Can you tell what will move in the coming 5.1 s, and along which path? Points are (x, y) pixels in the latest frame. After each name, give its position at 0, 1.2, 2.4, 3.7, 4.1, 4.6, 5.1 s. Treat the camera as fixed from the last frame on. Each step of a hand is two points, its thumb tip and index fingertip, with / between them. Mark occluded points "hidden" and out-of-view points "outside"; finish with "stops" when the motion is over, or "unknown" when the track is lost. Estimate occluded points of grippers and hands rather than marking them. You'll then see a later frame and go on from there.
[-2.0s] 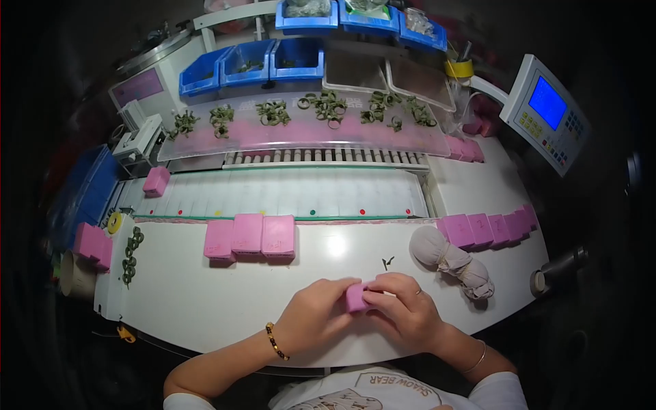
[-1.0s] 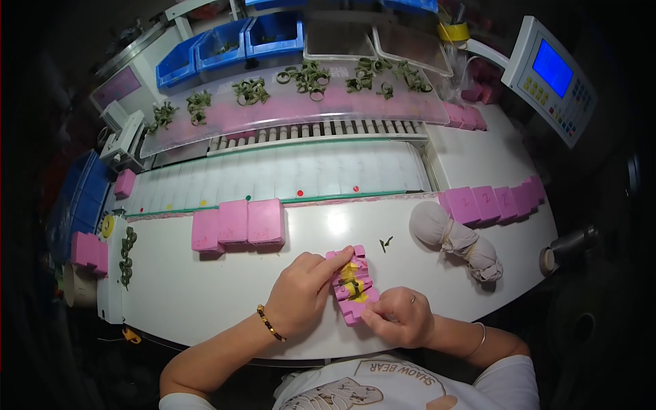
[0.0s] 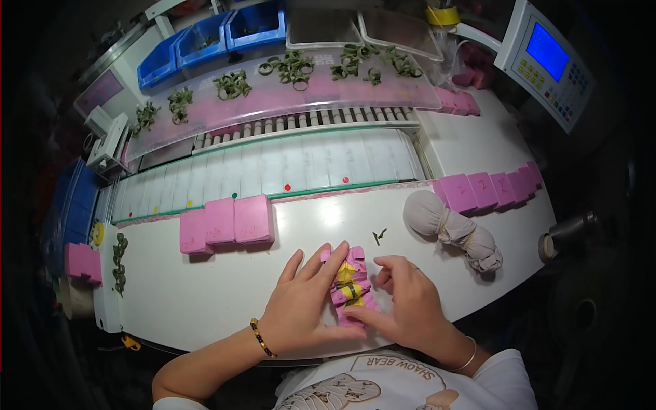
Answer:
pink rubber mold: (351, 286) (347, 283) (349, 282) (357, 309) stops
tied cloth powder bag: (451, 229) (451, 229) (418, 267) (443, 222) stops
green wax ring: (350, 290) (390, 281) (363, 234) (363, 233) (357, 248) (360, 251) (347, 254)
yellow and pink mold core half: (347, 281) (378, 280) (354, 238) (353, 236) (345, 249) (348, 253) (330, 261)
yellow and pink mold core half: (354, 299) (396, 284) (373, 233) (373, 237) (371, 250) (375, 251) (364, 258)
left hand: (365, 335)/(344, 245) (364, 326)/(338, 241) (362, 325)/(339, 239) (354, 289)/(341, 246) (345, 265)/(343, 239) (340, 268)/(334, 250) (353, 272)/(354, 238)
right hand: (348, 313)/(380, 273) (363, 289)/(396, 281) (405, 287)/(384, 267) (378, 245)/(378, 229) (375, 257)/(378, 238) (372, 255)/(365, 240) (364, 265)/(364, 254)

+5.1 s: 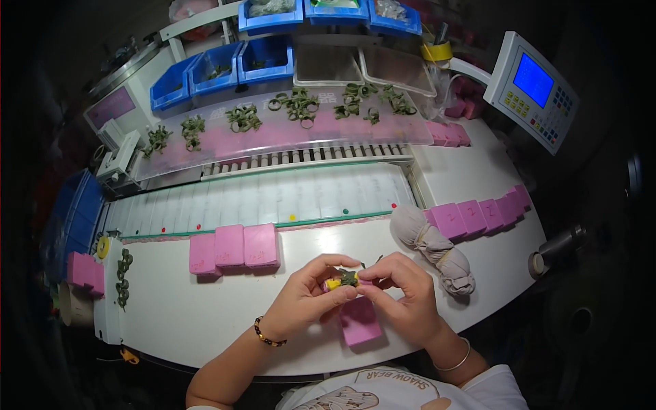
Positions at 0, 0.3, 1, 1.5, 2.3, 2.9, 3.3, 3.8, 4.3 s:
green wax ring: (347, 278) (344, 284) (332, 288) (327, 266) (342, 274) (339, 273) (342, 265) (229, 94) hidden
yellow and pink mold core half: (332, 284) (328, 289) (319, 295) (317, 292) (315, 286) (322, 295) (307, 281) hidden hidden
yellow and pink mold core half: (363, 281) (359, 280) (347, 282) (396, 243) (378, 290) (378, 279) (371, 260) (361, 235) (358, 242)
left hand: (353, 293)/(354, 264) (352, 294)/(350, 271) (345, 292)/(338, 277) (311, 256)/(322, 254) (339, 277)/(351, 261) (348, 285)/(346, 256) (343, 281)/(336, 251) (233, 102)/(217, 96) (255, 99)/(236, 97)
right hand: (364, 287)/(364, 277) (363, 281)/(360, 272) (356, 271)/(361, 282) (407, 230)/(394, 243) (357, 283)/(359, 283) (351, 274)/(348, 275) (352, 263)/(348, 268) (361, 235)/(353, 226) (361, 246)/(347, 230)

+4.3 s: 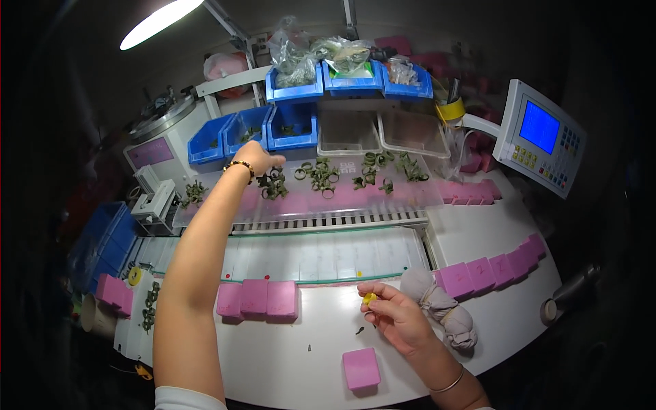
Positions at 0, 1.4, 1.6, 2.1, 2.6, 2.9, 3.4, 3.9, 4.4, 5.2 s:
yellow and pink mold core half: hidden (356, 337) (355, 339) (354, 339) (357, 344) (358, 348) (354, 346) (406, 300) (426, 295) (424, 298)
yellow and pink mold core half: (369, 300) (369, 337) (366, 340) (366, 343) (366, 345) (369, 349) (365, 339) (416, 280) (430, 287) (426, 289)
left hand: (283, 163)/(266, 159) (349, 346)/(347, 327) (348, 349)/(345, 333) (345, 341)/(351, 328) (349, 345)/(354, 335) (350, 352)/(355, 337) (354, 356)/(354, 334) (349, 346)/(354, 328) (346, 339)/(347, 324) (337, 353)/(338, 343)
right hand: (371, 304)/(359, 289) (376, 344)/(376, 333) (374, 346)/(373, 338) (376, 349)/(373, 342) (370, 353)/(371, 345) (367, 359)/(374, 348) (368, 352)/(365, 327) (392, 312)/(402, 271) (422, 302)/(422, 283) (422, 307)/(422, 283)

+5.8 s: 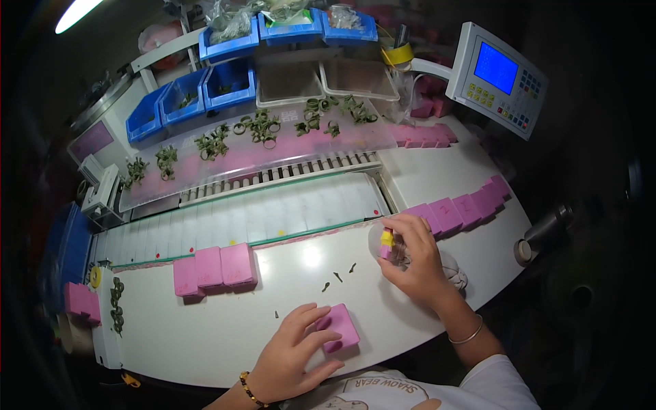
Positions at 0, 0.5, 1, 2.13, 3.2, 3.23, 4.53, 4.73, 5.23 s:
pink rubber mold: (338, 328) (330, 311) (317, 310) (305, 311) (318, 306) (318, 306) (145, 232) (144, 224) (114, 235)
yellow and pink mold core half: (385, 247) (343, 331) (331, 320) (322, 312) hidden hidden hidden hidden hidden
yellow and pink mold core half: (387, 235) (345, 316) (336, 307) (326, 306) hidden hidden hidden hidden hidden
left hand: (339, 360)/(337, 334) (342, 338)/(317, 320) (296, 312)/(294, 301) (320, 314)/(303, 291) (325, 326)/(318, 291) (325, 325)/(318, 292) (158, 233)/(146, 227) (157, 223)/(146, 218) (250, 286)/(237, 243)
right hand: (381, 260)/(381, 225) (334, 347)/(350, 309) (328, 331)/(342, 310) (324, 325)/(329, 302) (343, 321)/(337, 293) (342, 321)/(338, 293) (346, 307)/(346, 293) (349, 310)/(348, 299) (348, 316)/(346, 304)

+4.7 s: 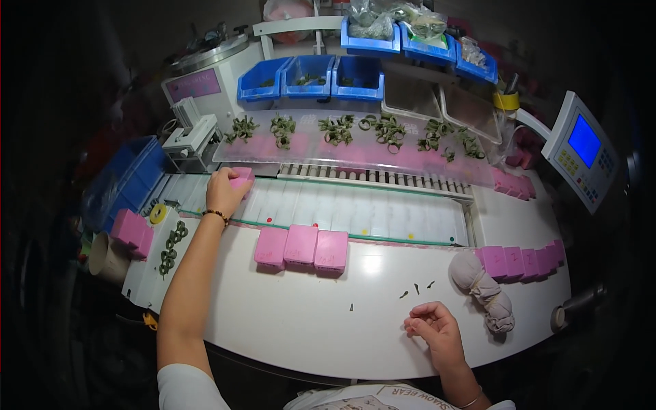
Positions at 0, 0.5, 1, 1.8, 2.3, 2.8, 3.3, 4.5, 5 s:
pink rubber mold: (241, 180) (227, 181) (227, 181) (227, 181) (227, 181) (227, 181) hidden hidden hidden
pink rubber mold: (331, 250) (331, 252) (401, 319) (401, 323) (398, 318) (402, 316) (404, 315) (409, 311) (405, 314)
pink mold core with green wax ring: hidden hidden hidden hidden (398, 320) (401, 321) (402, 323) (406, 329) (406, 333)
left hand: (246, 184)/(234, 176) (331, 273)/(334, 230) (389, 337)/(394, 305) (381, 334)/(393, 312) (368, 310)/(390, 308) (395, 330)/(404, 304) (397, 351)/(412, 308) (402, 361)/(423, 309) (397, 359)/(422, 311)
right hand: (413, 322)/(414, 312) (409, 327)/(412, 316) (410, 334)/(410, 319) (408, 337)/(404, 328) (409, 340)/(412, 338) (406, 347)/(414, 353) (405, 356)/(407, 349) (385, 341)/(423, 319) (386, 337)/(420, 324)

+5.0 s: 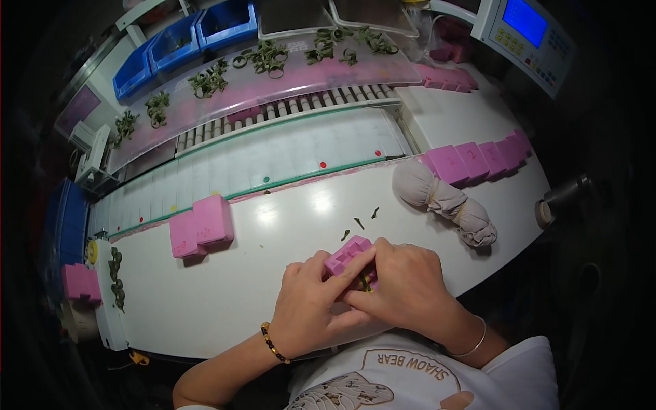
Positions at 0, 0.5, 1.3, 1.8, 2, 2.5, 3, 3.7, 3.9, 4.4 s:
pink mold core with green wax ring: (365, 283) (367, 288) (371, 288) (375, 284) (379, 283) (383, 281) (412, 266) (395, 216) (386, 216) (389, 208)
right hand: (344, 293)/(379, 265) (347, 295)/(377, 268) (347, 297)/(373, 271) (353, 294)/(373, 267) (355, 293)/(374, 267) (358, 294)/(382, 271) (386, 274)/(403, 271) (389, 225)/(392, 210) (380, 227)/(385, 210) (380, 302)/(377, 285)

